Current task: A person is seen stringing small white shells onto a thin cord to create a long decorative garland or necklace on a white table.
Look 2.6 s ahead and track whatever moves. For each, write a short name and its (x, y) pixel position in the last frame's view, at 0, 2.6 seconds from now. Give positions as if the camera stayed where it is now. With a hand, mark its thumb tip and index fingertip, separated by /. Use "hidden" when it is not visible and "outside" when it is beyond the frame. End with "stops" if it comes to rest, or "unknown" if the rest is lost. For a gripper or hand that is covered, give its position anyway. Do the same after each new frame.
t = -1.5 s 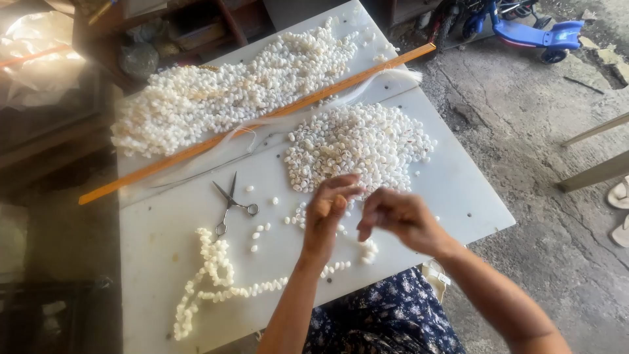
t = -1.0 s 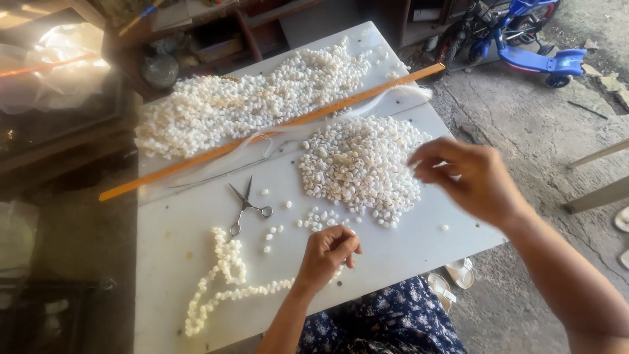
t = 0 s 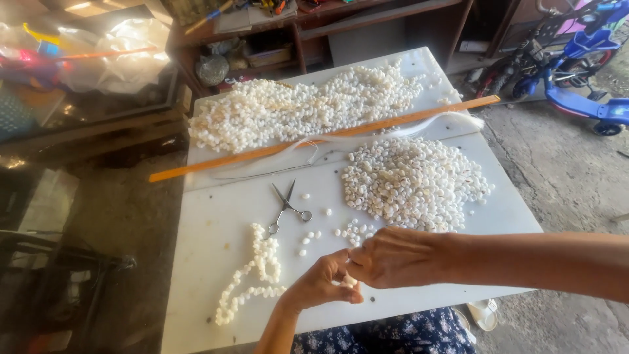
strand of white shells: (248, 287) (318, 131)
left hand: (362, 299)/(359, 268) (150, 168)/(146, 168)
right hand: (368, 266)/(360, 263) (408, 47)/(409, 54)

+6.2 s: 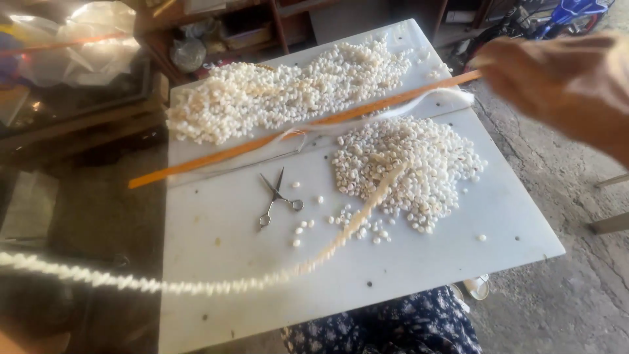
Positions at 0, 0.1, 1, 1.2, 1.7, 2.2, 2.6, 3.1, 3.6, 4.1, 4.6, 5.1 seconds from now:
strand of white shells: (182, 288) (170, 332) (231, 285) (232, 289) (219, 275) (216, 269) (234, 282) stops
small white shell: hidden hidden hidden hidden hidden hidden hidden hidden (364, 264) (372, 271) (373, 275) (375, 277)
right hand: (489, 68)/(492, 67) (452, 104)/(458, 100) (309, 258)/(323, 254) (333, 225)/(346, 228) (392, 176)/(383, 170) (378, 238)/(370, 238) (426, 234)/(423, 231) (421, 261)/(418, 264) (385, 277)/(377, 276) (380, 276)/(371, 275) (382, 282)/(373, 281) (381, 283)/(374, 283)

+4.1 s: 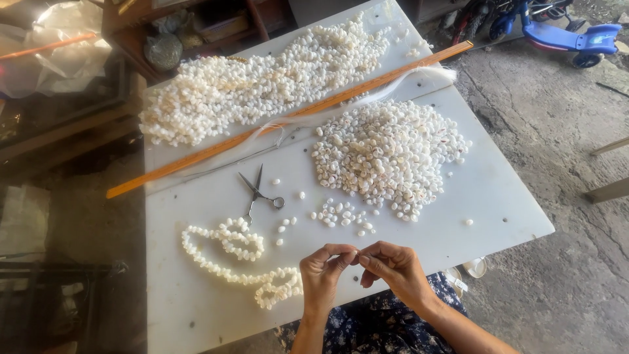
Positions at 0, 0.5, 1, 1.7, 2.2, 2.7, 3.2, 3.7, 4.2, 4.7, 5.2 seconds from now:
left hand: (355, 255)/(353, 249) (355, 260)/(353, 246) (357, 264)/(357, 253) (351, 252)/(350, 248) (359, 257)/(361, 258) (355, 258)/(344, 259) (351, 251)/(348, 242) (358, 256)/(358, 256) (363, 259)/(353, 248) (357, 253)/(357, 256) (346, 254)/(349, 258)
right hand: (362, 261)/(354, 260) (364, 267)/(355, 265) (363, 268)/(356, 268) (358, 265)/(353, 266) (374, 240)/(372, 244) (364, 264)/(359, 257) (363, 253)/(359, 254) (362, 254)/(365, 251) (365, 252)/(368, 256) (364, 257)/(364, 258) (372, 260)/(379, 263)

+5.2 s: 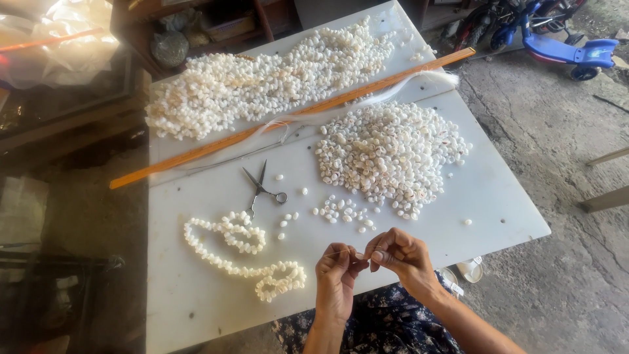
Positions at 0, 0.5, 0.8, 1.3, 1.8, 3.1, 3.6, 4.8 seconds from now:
strand of white shells: (218, 264) (218, 264) (218, 264) (218, 264) (218, 264) (218, 264) (211, 266) (257, 106)
small white shell: hidden hidden hidden hidden hidden (373, 244) (451, 146) hidden
left hand: (347, 249)/(349, 253) (355, 262)/(355, 266) (369, 263)/(364, 264) (363, 253)/(364, 244) (365, 253)/(364, 255) (350, 254)/(348, 259) (296, 265)/(300, 264) (221, 259)/(204, 263)
right hand: (373, 254)/(380, 257) (368, 259)/(367, 255) (372, 266)/(368, 264) (372, 256)/(370, 259) (367, 254)/(362, 250) (384, 243)/(380, 249) (452, 148)/(447, 153) unknown

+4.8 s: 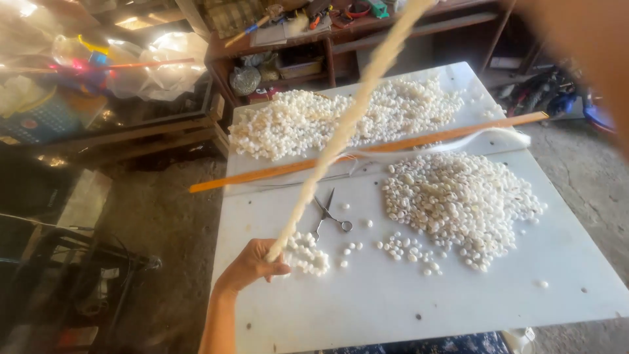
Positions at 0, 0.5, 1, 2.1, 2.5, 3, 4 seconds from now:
strand of white shells: (339, 138) (431, 188) (362, 130) (371, 140) hidden hidden hidden
bundle of clear nylon cords: (383, 156) (383, 156) (383, 156) (383, 156) (399, 152) (409, 143) (422, 141)
left hand: (292, 271)/(277, 272) (257, 249)/(244, 249) (207, 136)/(205, 145) (316, 165)/(314, 163) (334, 179)/(333, 169) (325, 171)/(328, 167) (411, 125)/(404, 127)

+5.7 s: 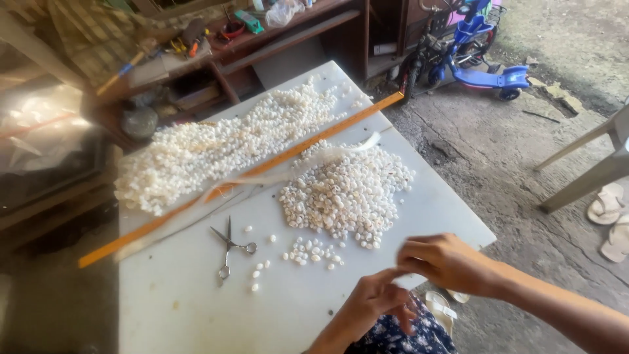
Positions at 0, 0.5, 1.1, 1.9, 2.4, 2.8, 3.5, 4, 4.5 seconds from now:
bundle of clear nylon cords: (270, 178) (275, 181) (278, 169) (274, 163) (264, 173) stops
single clear nylon cord: (401, 275) (206, 278) (205, 285) (190, 288) (268, 267) (358, 344) (360, 287) (360, 299) (368, 289)
left hand: (405, 290)/(415, 269) (196, 270)/(215, 269) (194, 282)/(212, 276) (191, 289)/(208, 281) (262, 276)/(266, 277) (317, 327)/(320, 333) (362, 350)/(364, 346) (251, 295)/(251, 290) (269, 283)/(268, 281)
right hand: (403, 267)/(400, 266) (370, 151)/(359, 147) (367, 109)/(361, 112) (372, 98)/(366, 96) (361, 144)/(351, 140) (349, 297)/(340, 297) (359, 278)/(360, 282) (359, 297)/(357, 299) (367, 290)/(365, 293)

